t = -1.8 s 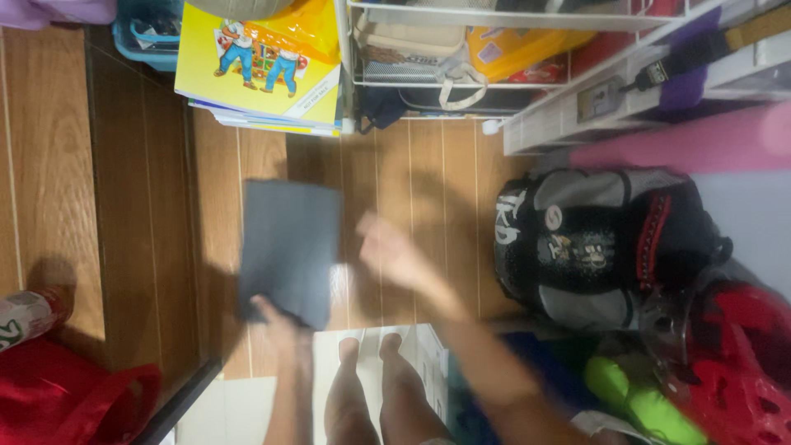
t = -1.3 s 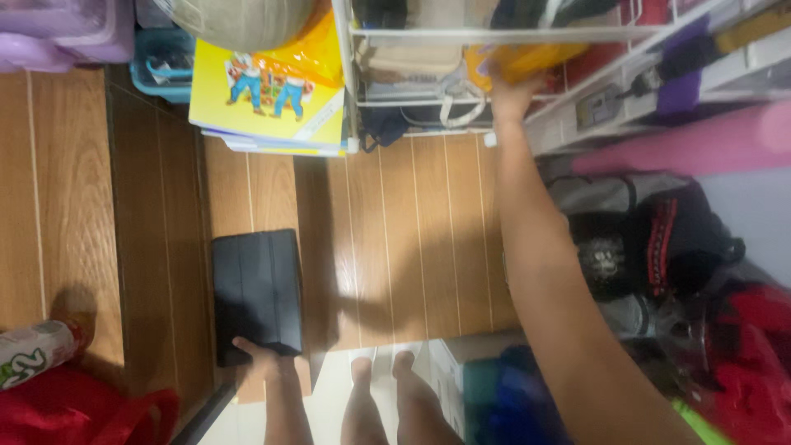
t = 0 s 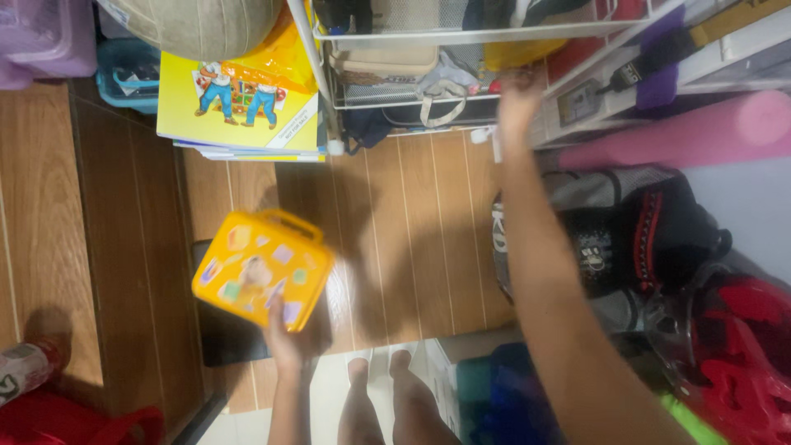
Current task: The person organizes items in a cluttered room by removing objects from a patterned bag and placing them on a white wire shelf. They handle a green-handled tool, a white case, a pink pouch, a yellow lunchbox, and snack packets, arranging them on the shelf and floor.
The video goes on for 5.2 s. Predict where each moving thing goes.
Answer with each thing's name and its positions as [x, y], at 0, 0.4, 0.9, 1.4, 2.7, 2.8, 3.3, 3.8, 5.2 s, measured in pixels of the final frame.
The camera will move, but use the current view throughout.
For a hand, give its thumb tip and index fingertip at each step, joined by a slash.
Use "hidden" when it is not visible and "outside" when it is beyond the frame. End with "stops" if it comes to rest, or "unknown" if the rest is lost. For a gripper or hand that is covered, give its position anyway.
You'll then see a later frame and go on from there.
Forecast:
yellow lunchbox with stickers: [262, 272] [256, 285] [232, 288] [226, 301] stops
yellow lunchbox with cow picture: [522, 52] [505, 51] [515, 123] [227, 324] [219, 327] stops
crumpled white plastic bag: [450, 77] [450, 77] [450, 77] [450, 77] [444, 74] [442, 73] [463, 72] [406, 225] [191, 333]
cream cloth with straps: [442, 105] [442, 105] [442, 105] [442, 105] [442, 105] [442, 110] [445, 110] [412, 262] [238, 322]
left hand: [279, 298]/[272, 282] [266, 309]/[268, 294] [220, 324]/[212, 305] [208, 351]/[183, 352] [353, 282]/[353, 267] [359, 283]/[361, 270] [350, 282]/[355, 269] [410, 264]/[376, 210] [184, 364]/[183, 345]
right hand: [500, 71]/[532, 54] [525, 31]/[529, 31] [528, 169]/[524, 152] [265, 346]/[292, 302] [450, 75]/[476, 46] [441, 78]/[462, 54] [488, 69]/[478, 68] [420, 218]/[414, 209] [245, 314]/[241, 297]

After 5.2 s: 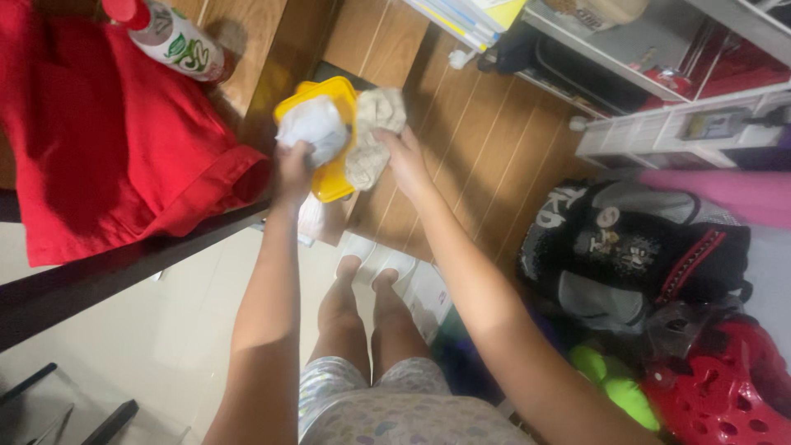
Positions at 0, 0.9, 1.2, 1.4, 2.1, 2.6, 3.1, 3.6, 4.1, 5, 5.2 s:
crumpled white plastic bag: [313, 129] [337, 126] stops
cream cloth with straps: [374, 136] [423, 141] [480, 182] [555, 195] [785, 221] outside outside hidden hidden hidden hidden
colorful striped hair clip: [648, 61] [648, 61] [648, 61] [648, 61] [648, 61] [648, 61] [648, 61] [648, 61] [648, 61] [626, 46] [622, 43]
left hand: [308, 146]/[309, 132] [342, 148]/[305, 109] [465, 211]/[448, 138] [560, 219]/[562, 146] [766, 231]/[790, 199] outside outside outside [638, 206]/[654, 193] [521, 177]/[529, 165] [521, 170]/[526, 160]
right hand: [382, 133]/[380, 119] [421, 152]/[432, 153] [502, 162]/[498, 162] [571, 184]/[577, 171] outside outside outside outside outside [632, 58]/[662, 57] [630, 50]/[633, 51]

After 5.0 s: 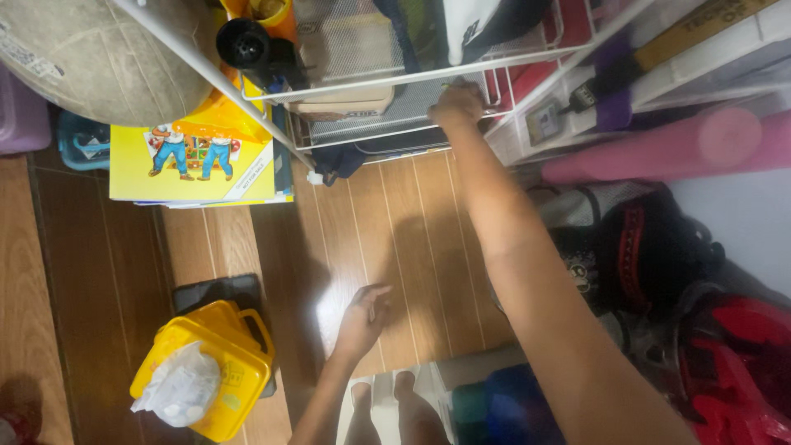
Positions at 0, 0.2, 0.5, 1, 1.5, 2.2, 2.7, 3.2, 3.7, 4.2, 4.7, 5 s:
red snack wrapper: hidden hidden hidden [339, 402] outside outside outside hidden hidden hidden hidden hidden
colorful striped hair clip: [424, 101] [417, 100] [379, 144] [332, 405] outside outside outside outside outside [11, 218] outside outside
purple box with clear lid: [17, 111] [17, 111] [17, 111] [17, 111] [17, 111] [17, 111] [17, 111] [17, 111] [17, 111] outside outside outside
left hand: [386, 306]/[387, 288] [382, 300]/[382, 284] [367, 285]/[372, 268] [331, 366]/[355, 358] outside outside outside outside outside outside outside outside
right hand: [432, 110]/[460, 89] [427, 103]/[432, 99] [395, 153]/[393, 136] [333, 427]/[324, 403] outside outside outside outside [34, 340]/[34, 303] [51, 224]/[60, 200] outside outside

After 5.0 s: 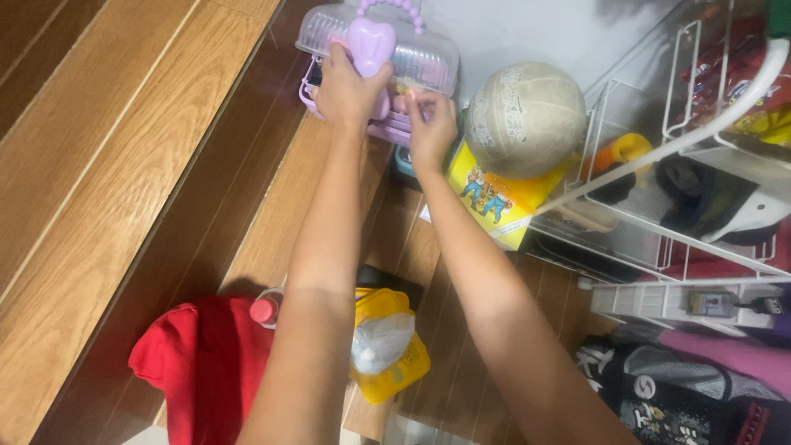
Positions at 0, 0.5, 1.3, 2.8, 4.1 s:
purple box with clear lid: [377, 77] [379, 82] [378, 96] [428, 106] hidden
left hand: [390, 66]/[346, 51] [383, 105]/[345, 95] [391, 135]/[386, 111] [554, 242]/[572, 231] [675, 374]/[662, 335]
right hand: [410, 98]/[420, 94] [434, 162]/[431, 157] [551, 312]/[552, 299] [655, 198]/[652, 190] outside

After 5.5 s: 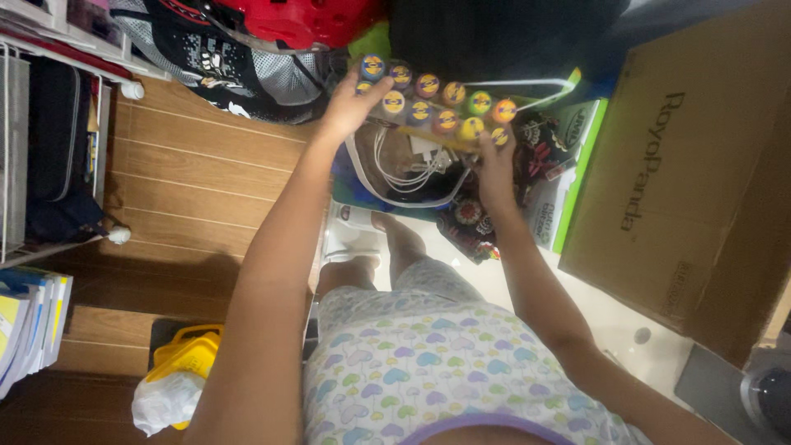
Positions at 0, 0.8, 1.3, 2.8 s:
pack of colorful paint jars: [433, 109] [387, 121] [314, 174] hidden
left hand: [387, 82]/[364, 55] [348, 98]/[321, 70] [144, 232]/[119, 227] [120, 340]/[112, 335]
right hand: [484, 135]/[501, 120] [433, 143]/[503, 116] [177, 205]/[136, 186] outside

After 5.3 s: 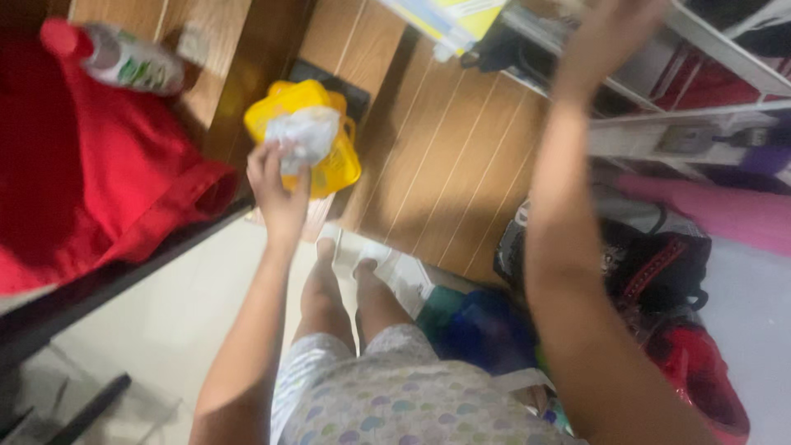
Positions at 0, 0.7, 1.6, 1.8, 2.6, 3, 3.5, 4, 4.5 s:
crumpled white plastic bag: [303, 136] [297, 137] [417, 198] [421, 240] [436, 240] [445, 211] [488, 190] [618, 61] [586, 46]
left hand: [310, 167]/[294, 143] [284, 122]/[292, 132] [444, 241]/[444, 234] [458, 239]/[462, 230] [466, 227]/[465, 223] [455, 198]/[471, 193] [490, 192]/[503, 175] [393, 156]/[392, 132] [343, 149]/[322, 120]

